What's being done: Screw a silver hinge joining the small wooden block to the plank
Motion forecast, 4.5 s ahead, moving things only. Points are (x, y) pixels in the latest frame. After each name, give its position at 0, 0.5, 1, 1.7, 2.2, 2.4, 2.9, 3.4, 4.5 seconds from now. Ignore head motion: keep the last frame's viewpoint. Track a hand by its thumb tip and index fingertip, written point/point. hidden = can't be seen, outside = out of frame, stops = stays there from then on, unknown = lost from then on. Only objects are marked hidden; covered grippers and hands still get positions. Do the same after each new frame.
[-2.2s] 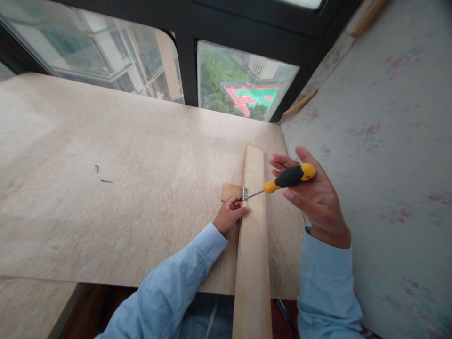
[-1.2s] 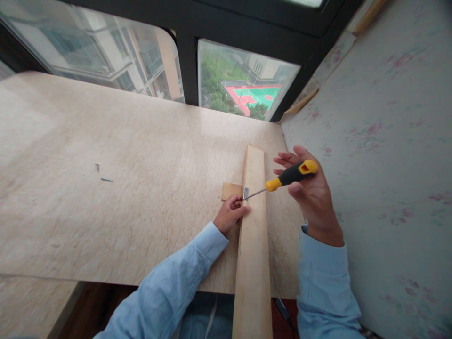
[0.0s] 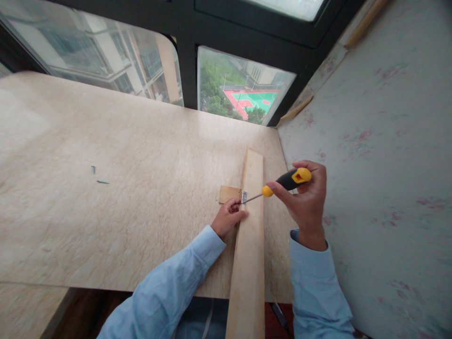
right hand: (268, 184)/(292, 165) (280, 194)/(290, 167) (282, 189)/(293, 160) (282, 193)/(298, 159) (276, 183)/(293, 172) (280, 190)/(295, 158) (273, 188)/(294, 163) (275, 189)/(293, 174) (277, 192)/(289, 159)

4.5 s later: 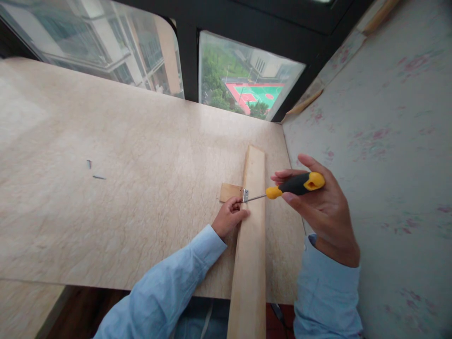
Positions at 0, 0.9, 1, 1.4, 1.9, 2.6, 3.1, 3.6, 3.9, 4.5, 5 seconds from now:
yellow and black screwdriver: (286, 188) (293, 188) (291, 189) (285, 188) (284, 191) (283, 192) (281, 190) (286, 189) (293, 186) (298, 199) (297, 207)
right hand: (283, 194)/(298, 158) (284, 182)/(304, 167) (284, 181)/(303, 164) (287, 195)/(295, 171) (290, 198)/(291, 168) (280, 196)/(293, 179) (286, 196)/(290, 168) (285, 194)/(290, 167) (288, 182)/(309, 173) (288, 180)/(288, 172) (287, 190)/(287, 182)

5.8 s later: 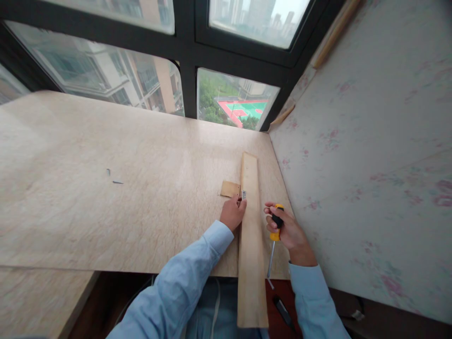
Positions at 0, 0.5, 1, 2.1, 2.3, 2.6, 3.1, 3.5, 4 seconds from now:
yellow and black screwdriver: (275, 233) (273, 234) (274, 226) (256, 190) (254, 191) (252, 189) (247, 186) (251, 186) (254, 186)
small wooden block: (230, 189) (230, 189) (231, 189) (227, 192) (226, 194) (228, 197) stops
left hand: (245, 200)/(245, 202) (243, 203)/(241, 203) (232, 197)/(233, 178) (232, 202)/(229, 182) (232, 207)/(230, 184) (230, 208)/(232, 187) (231, 209)/(234, 189) (231, 209)/(233, 189) (235, 209)/(235, 190)
right hand: (271, 208)/(268, 205) (267, 210)/(267, 207) (267, 204)/(268, 200) (242, 192)/(236, 184) (241, 197)/(236, 193) (243, 196)/(237, 194) (241, 194)/(240, 195) (241, 193)/(241, 193) (242, 191)/(236, 189)

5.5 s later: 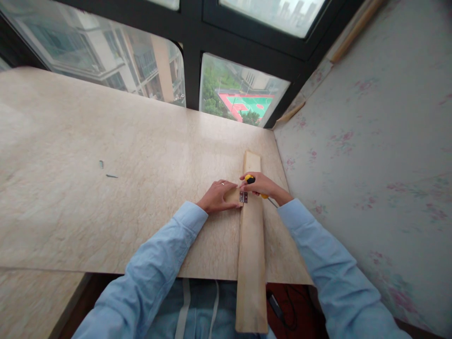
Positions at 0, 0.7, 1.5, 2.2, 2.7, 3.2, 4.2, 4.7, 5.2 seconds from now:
yellow and black screwdriver: (261, 190) (259, 187) (260, 190) (262, 155) (275, 191) (270, 202) stops
right hand: (243, 190)/(240, 181) (242, 190)/(237, 182) (240, 180)/(244, 174) (261, 143)/(270, 140) (268, 179)/(272, 173) (264, 189)/(268, 188) (242, 204)/(243, 182) (238, 207)/(236, 188) (238, 206)/(236, 187)

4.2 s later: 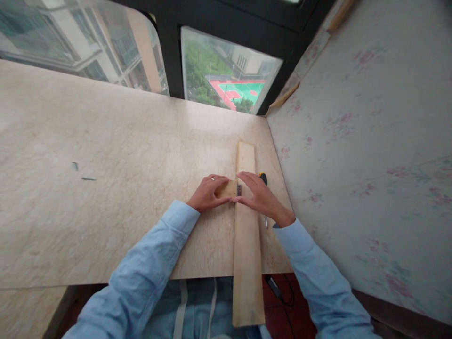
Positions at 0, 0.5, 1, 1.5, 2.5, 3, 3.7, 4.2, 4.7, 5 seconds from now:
right hand: (234, 198)/(235, 175) (231, 202)/(228, 183) (232, 200)/(228, 181) (234, 200)/(231, 185) (233, 199)/(231, 187) (233, 199)/(232, 190) stops

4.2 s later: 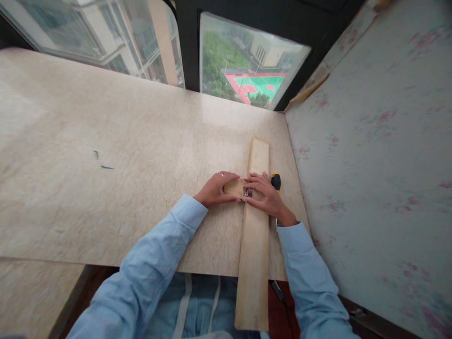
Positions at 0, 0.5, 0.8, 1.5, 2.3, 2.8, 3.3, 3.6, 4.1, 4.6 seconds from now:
small metal screw: (107, 167) (107, 167) (107, 167) (107, 167) (107, 167) (108, 169) (108, 171) (113, 176) (202, 155) (244, 174)
left hand: (240, 201)/(240, 179) (241, 202)/(242, 179) (241, 202)/(241, 179) (241, 202)/(241, 179) (212, 185)/(211, 168) (117, 165)/(124, 159) (106, 171)/(109, 174) (111, 171)/(112, 172) (198, 157)/(200, 157) (240, 173)/(243, 176)

